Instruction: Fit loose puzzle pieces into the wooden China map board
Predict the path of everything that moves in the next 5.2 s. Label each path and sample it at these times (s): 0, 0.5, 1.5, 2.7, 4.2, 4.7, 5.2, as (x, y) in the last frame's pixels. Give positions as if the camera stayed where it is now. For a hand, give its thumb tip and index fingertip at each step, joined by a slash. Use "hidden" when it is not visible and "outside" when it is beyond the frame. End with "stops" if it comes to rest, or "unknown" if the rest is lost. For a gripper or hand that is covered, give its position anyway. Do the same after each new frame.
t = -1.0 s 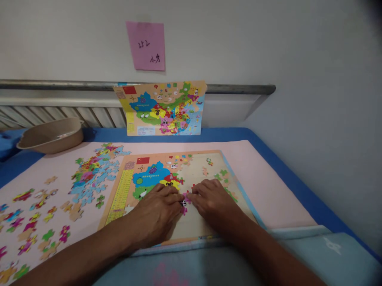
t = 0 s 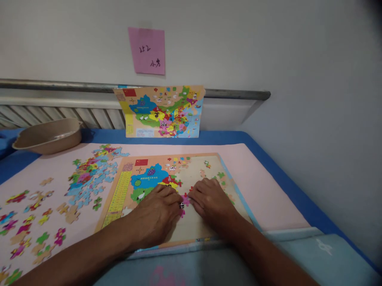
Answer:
red puzzle piece: hidden (194, 190) (184, 186) (185, 192) stops
left hand: (180, 213)/(179, 217) (173, 213)/(177, 219) (150, 260)/(168, 254) (158, 264)/(162, 268) (159, 265)/(164, 270) unknown
right hand: (190, 195)/(193, 201) (201, 189)/(199, 191) (189, 186)/(189, 187) (188, 191)/(187, 191) (191, 185)/(189, 189) (190, 184)/(188, 189) (186, 190)/(187, 190)

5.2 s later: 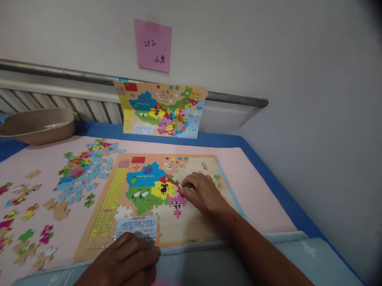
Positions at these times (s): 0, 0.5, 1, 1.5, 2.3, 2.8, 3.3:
right hand: (182, 190)/(184, 191) (183, 190)/(185, 191) (189, 191)/(185, 189) (187, 201)/(185, 191) (184, 205)/(185, 194) stops

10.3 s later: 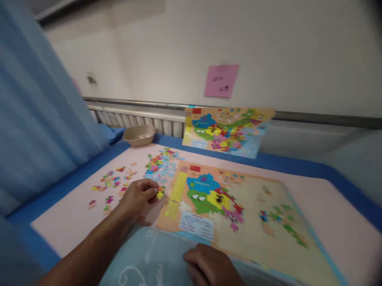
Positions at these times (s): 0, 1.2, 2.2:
yellow and orange puzzle piece: (161, 193) (195, 237) (198, 233)
left hand: (164, 189)/(158, 190) (200, 228)/(193, 236) (199, 236)/(199, 227)

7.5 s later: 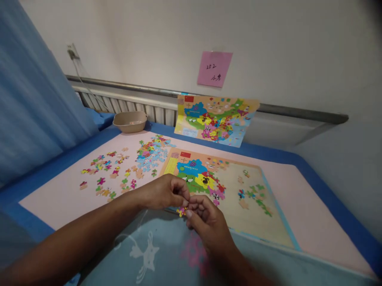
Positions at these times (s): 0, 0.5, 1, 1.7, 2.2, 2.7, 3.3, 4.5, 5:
pink and yellow puzzle piece: (182, 211) (187, 203) (185, 201) (188, 201) (189, 200) (188, 199) (188, 200) (185, 197) (186, 196)
left hand: (187, 206)/(187, 203) (187, 204)/(185, 198) (184, 205)/(186, 196) (184, 205)/(183, 201) (182, 202)/(184, 202) (182, 201)/(182, 202) (182, 202)/(188, 198) (183, 197)/(184, 194) (184, 197)/(184, 195)
right hand: (186, 210)/(186, 205) (191, 203)/(192, 204) (189, 203)/(190, 203) (188, 206)/(185, 192) (190, 205)/(189, 196) (188, 207)/(188, 194) (191, 208)/(187, 197) stops

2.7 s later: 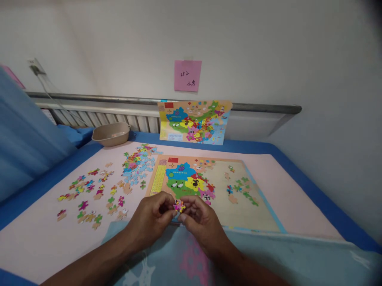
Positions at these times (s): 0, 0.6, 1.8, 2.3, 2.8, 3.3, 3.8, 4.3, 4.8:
left hand: (173, 210)/(173, 211) (173, 211)/(179, 205) (174, 205)/(174, 202) stops
right hand: (180, 215)/(178, 201) (182, 216)/(178, 204) (183, 217)/(180, 204) (183, 218)/(179, 205) (182, 220)/(179, 207) (183, 222)/(179, 209) (182, 223)/(179, 210) (184, 219)/(180, 208) (185, 217)/(181, 207)

